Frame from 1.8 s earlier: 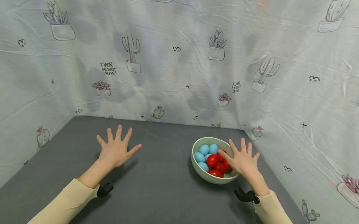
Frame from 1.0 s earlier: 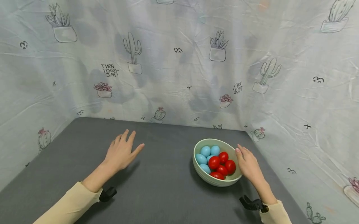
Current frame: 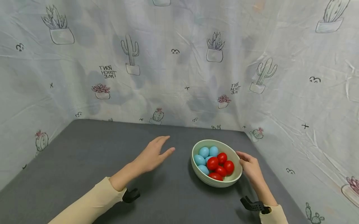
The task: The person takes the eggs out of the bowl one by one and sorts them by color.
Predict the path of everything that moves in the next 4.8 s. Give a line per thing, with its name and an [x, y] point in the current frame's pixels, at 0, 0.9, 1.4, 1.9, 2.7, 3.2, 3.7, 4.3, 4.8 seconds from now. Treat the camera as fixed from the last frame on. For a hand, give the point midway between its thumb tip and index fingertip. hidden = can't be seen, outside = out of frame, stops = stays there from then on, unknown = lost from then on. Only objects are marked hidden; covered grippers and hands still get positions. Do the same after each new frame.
red egg: [213, 164] [213, 164] [213, 164] [213, 164] [213, 164] [215, 165] [216, 164] [198, 140] [180, 152]
left hand: [170, 144] [204, 152] [211, 157] [214, 159] [215, 163] [215, 167] [217, 167] [198, 141] [179, 154]

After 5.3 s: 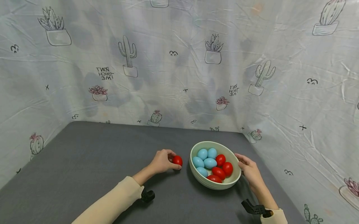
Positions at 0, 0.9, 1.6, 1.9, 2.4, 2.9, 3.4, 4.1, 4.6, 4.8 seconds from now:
left hand: [177, 163] [177, 162] [177, 163] [177, 158] [185, 147] [217, 159] [222, 166] [223, 176] [218, 179] [217, 179]

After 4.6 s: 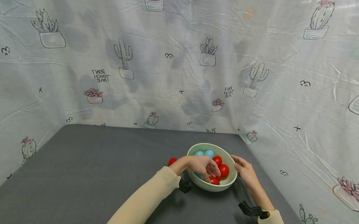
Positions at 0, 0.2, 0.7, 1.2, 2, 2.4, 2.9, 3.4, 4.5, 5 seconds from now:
red egg: [213, 181] [213, 181] [213, 181] [216, 180] [219, 178] [218, 179] [216, 165] [200, 156] [164, 159] [164, 162]
left hand: [214, 181] [213, 181] [213, 183] [217, 181] [218, 177] [218, 178] [216, 165] [200, 154] [165, 158] [165, 162]

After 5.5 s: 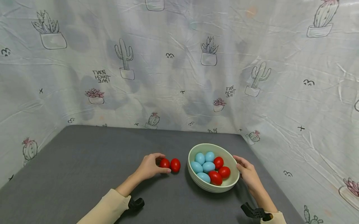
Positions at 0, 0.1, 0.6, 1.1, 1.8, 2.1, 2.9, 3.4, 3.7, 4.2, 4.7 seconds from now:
red egg: [215, 178] [215, 178] [215, 178] [215, 178] [215, 178] [215, 178] [215, 178] [224, 180] [225, 180] [227, 179] [228, 178]
left hand: [166, 165] [166, 165] [165, 165] [168, 159] [208, 159] [216, 160] [223, 168] [222, 177] [223, 179] [226, 180] [227, 180]

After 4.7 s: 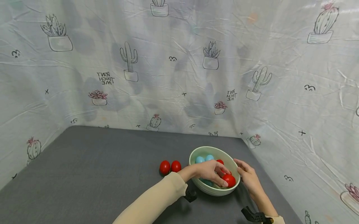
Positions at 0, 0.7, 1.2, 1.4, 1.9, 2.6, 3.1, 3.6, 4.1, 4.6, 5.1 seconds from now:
red egg: [228, 181] [228, 182] [219, 161] [202, 150] [154, 141] [152, 160] [152, 165] stops
left hand: [228, 182] [228, 183] [219, 161] [202, 151] [154, 142] [153, 162] [153, 166] [154, 168] [155, 168] [153, 167] [156, 157]

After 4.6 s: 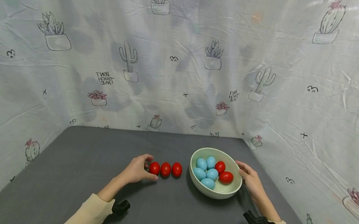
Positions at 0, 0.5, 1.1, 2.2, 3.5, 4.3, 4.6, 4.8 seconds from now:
red egg: [226, 177] [226, 177] [226, 177] [226, 177] [230, 184] [231, 180] [232, 180] [232, 170]
left hand: [154, 169] [157, 160] [202, 159] [228, 173] [229, 185] [231, 180] [233, 179] [232, 170]

